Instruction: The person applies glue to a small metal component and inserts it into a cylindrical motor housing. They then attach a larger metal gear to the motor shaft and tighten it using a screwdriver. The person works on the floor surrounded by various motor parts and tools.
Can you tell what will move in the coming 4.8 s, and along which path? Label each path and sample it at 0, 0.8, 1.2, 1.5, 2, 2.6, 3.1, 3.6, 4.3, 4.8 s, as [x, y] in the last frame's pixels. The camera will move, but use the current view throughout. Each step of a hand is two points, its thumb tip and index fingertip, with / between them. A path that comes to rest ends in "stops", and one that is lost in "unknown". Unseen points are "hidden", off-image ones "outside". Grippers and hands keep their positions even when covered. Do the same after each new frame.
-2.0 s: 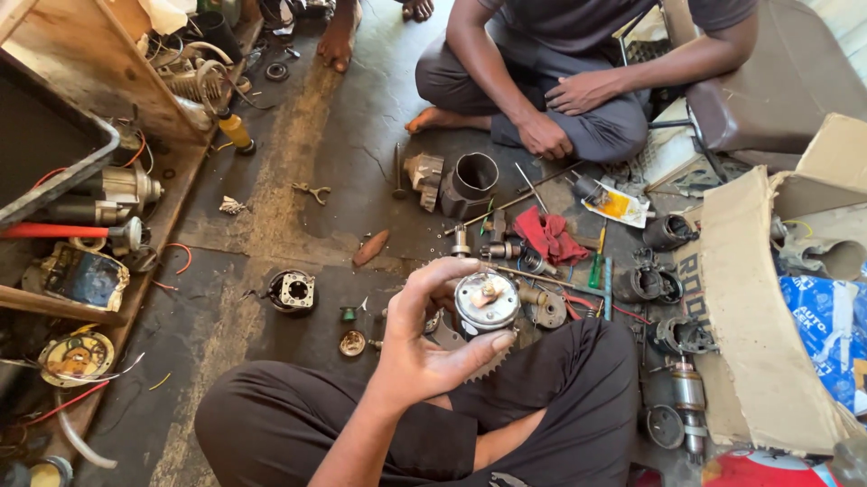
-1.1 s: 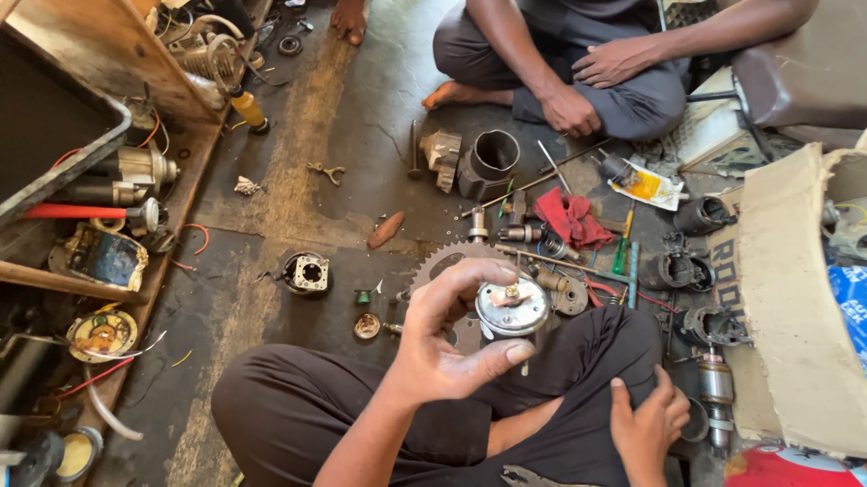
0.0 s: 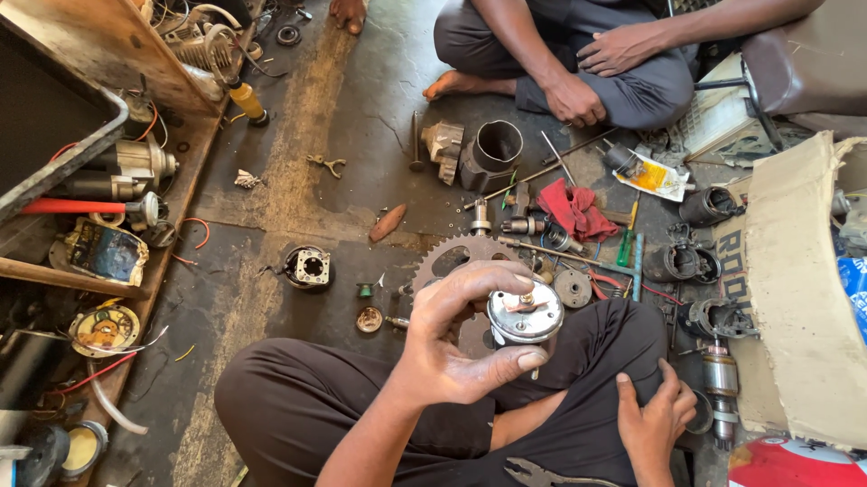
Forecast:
cylindrical solenoid body with copper contact: [524, 315] [530, 316] [542, 333] [548, 356] [547, 372] [559, 400] [563, 406] [562, 399] [562, 409] [557, 402]
left hand: [537, 364]/[521, 284] [544, 367]/[495, 254] [558, 383]/[497, 260] [566, 415]/[494, 281] [554, 429]/[495, 298] [533, 417]/[507, 317] [555, 418]/[505, 332] [542, 421]/[511, 332] [548, 420]/[511, 340] [561, 413]/[502, 327]

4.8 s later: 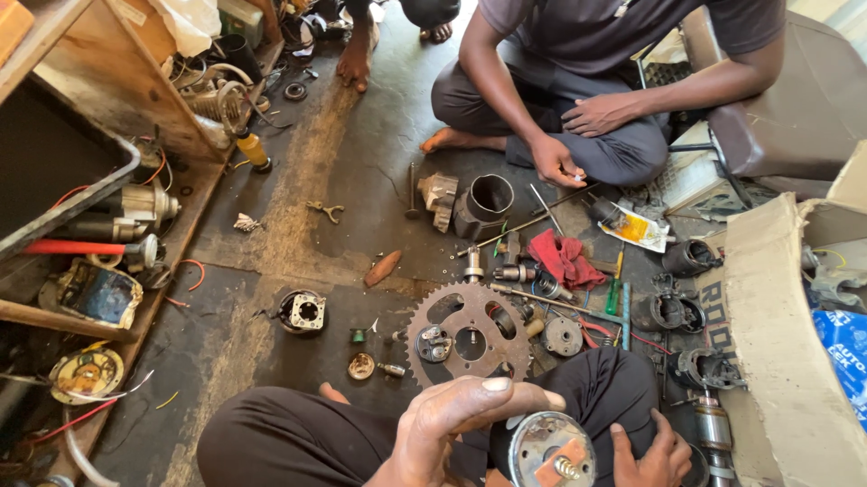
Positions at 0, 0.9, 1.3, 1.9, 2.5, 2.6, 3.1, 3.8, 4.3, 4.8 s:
cylindrical solenoid body with copper contact: [547, 452] [563, 476] [561, 477] [561, 473] [561, 467] [558, 468] [550, 465] [554, 459] [548, 448] [471, 332]
left hand: [551, 463]/[494, 376] outside/[515, 416] outside/[506, 419] outside/[506, 416] [532, 455]/[496, 405] [532, 466]/[498, 401] outside/[493, 391] outside/[501, 380] [547, 472]/[494, 390] [482, 374]/[456, 281]

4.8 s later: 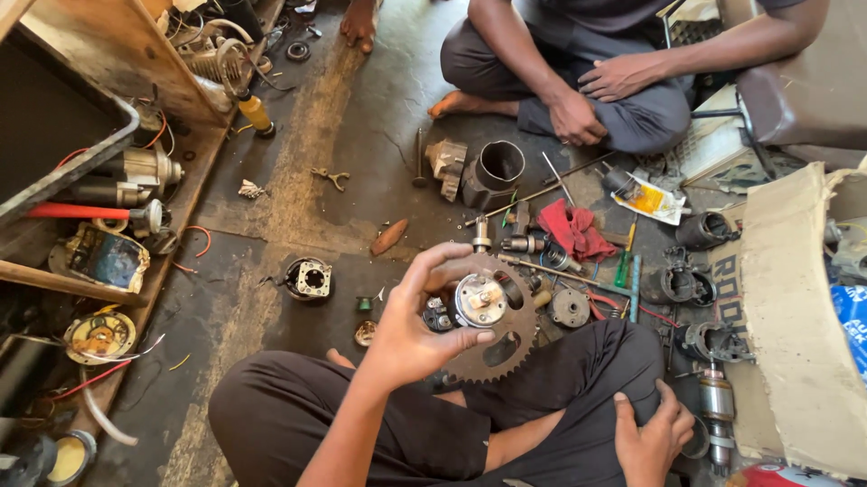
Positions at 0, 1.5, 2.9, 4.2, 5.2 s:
cylindrical solenoid body with copper contact: [480, 300] [488, 344] [491, 348] [477, 355] [475, 355]
left hand: [490, 342]/[465, 249] [500, 370]/[476, 305] [506, 365]/[483, 305] [481, 383]/[475, 344] [431, 356]/[401, 315]
right hand: [617, 394]/[664, 378] [618, 402]/[664, 383] [621, 401]/[666, 385] [493, 374]/[495, 346] [527, 391]/[535, 358]

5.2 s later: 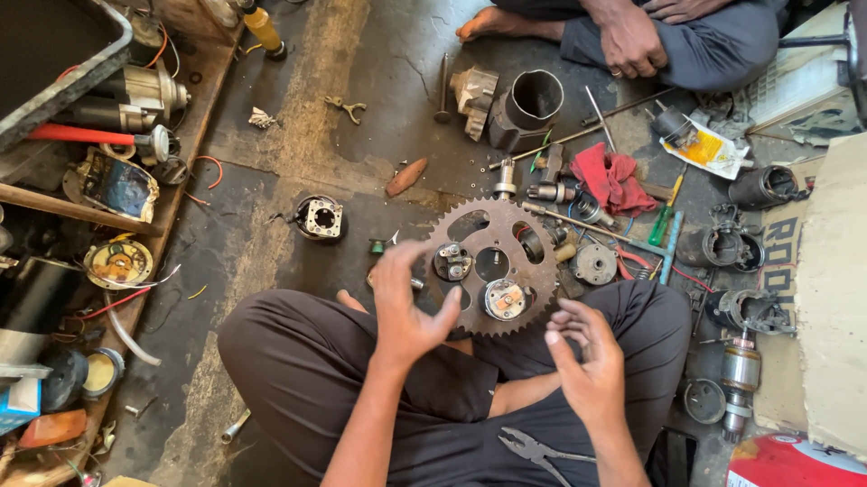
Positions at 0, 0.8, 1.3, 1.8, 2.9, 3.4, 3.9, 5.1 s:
black solenoid cap with terminal bolts: [452, 261] [547, 286] [549, 319] [552, 315] [534, 302] [535, 303] [547, 298] [540, 301]
left hand: [454, 294]/[426, 251] [530, 323]/[559, 234] [534, 356]/[559, 264] [516, 305]/[537, 240] [508, 285]/[548, 259] [509, 284]/[550, 258] [523, 300]/[551, 253] [513, 318]/[542, 284]
right hand: [549, 335]/[562, 303] [549, 329]/[583, 272] [548, 358]/[571, 288] [546, 346]/[575, 294] [524, 328]/[558, 286] [528, 328]/[559, 284] [550, 324]/[570, 274] [540, 327]/[567, 280]

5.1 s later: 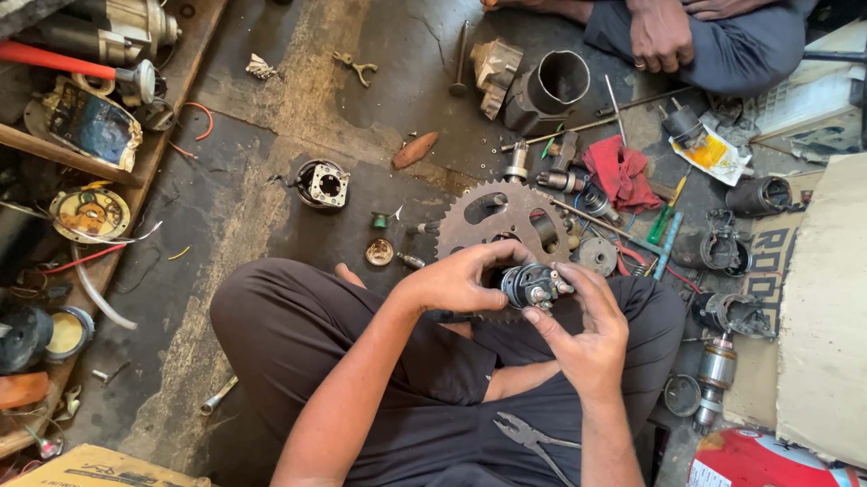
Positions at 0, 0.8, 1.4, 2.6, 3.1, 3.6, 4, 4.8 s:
cylindrical solenoid body with copper contact: [511, 283] [511, 283] [513, 283] [509, 285] [574, 255] [769, 198] [768, 194] [736, 200]
black solenoid cap with terminal bolts: [535, 287] [534, 286] [537, 284] [538, 285] [624, 239] outside outside [842, 142]
left hand: [500, 301]/[533, 271] [502, 289]/[534, 271] [504, 288]/[533, 267] [494, 318]/[513, 258] [575, 295]/[578, 221] [792, 263]/[777, 165] [811, 253]/[787, 167] [767, 259]/[743, 172]
right hand: [528, 313]/[559, 268] [529, 311]/[560, 268] [526, 309]/[559, 267] [531, 311]/[562, 268] [629, 264]/[652, 211] outside outside outside

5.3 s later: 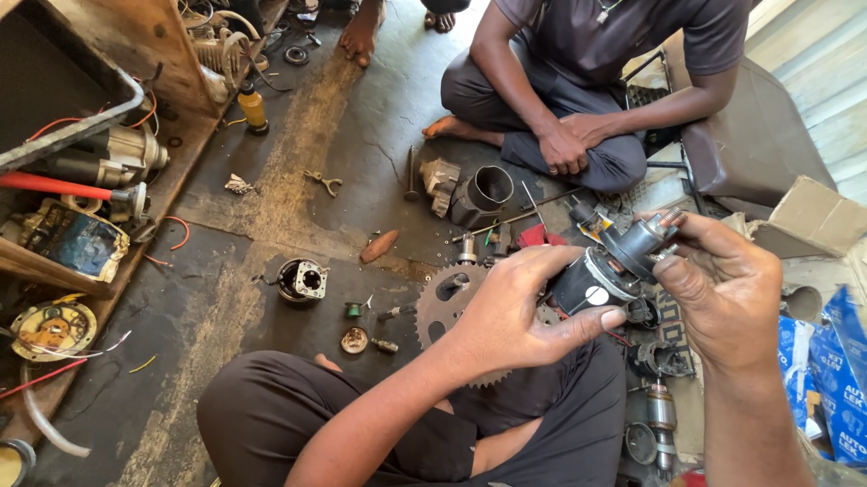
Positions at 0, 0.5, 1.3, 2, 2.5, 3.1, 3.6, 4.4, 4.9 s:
cylindrical solenoid body with copper contact: [591, 284] [590, 283] [592, 290] [472, 387] [471, 424] [472, 430] [469, 427] [469, 432] [467, 434]
black solenoid cap with terminal bolts: [641, 245] [637, 245] [638, 255] [487, 387] [486, 423] [486, 430] [483, 427] [483, 433] [481, 437]
left hand: [618, 327]/[591, 266] [616, 324]/[591, 261] [621, 334]/[594, 265] [477, 432]/[490, 360] [498, 464]/[490, 395] [495, 473]/[491, 400] [496, 471]/[490, 399] [494, 474]/[490, 403] [495, 481]/[488, 409]
right hand: [662, 263]/[655, 222] [660, 265]/[656, 213] [657, 277]/[661, 224] [479, 424]/[510, 363] [483, 461]/[509, 398] [486, 474]/[508, 405] [480, 466]/[507, 404] [480, 473]/[505, 411] [481, 478]/[503, 415]

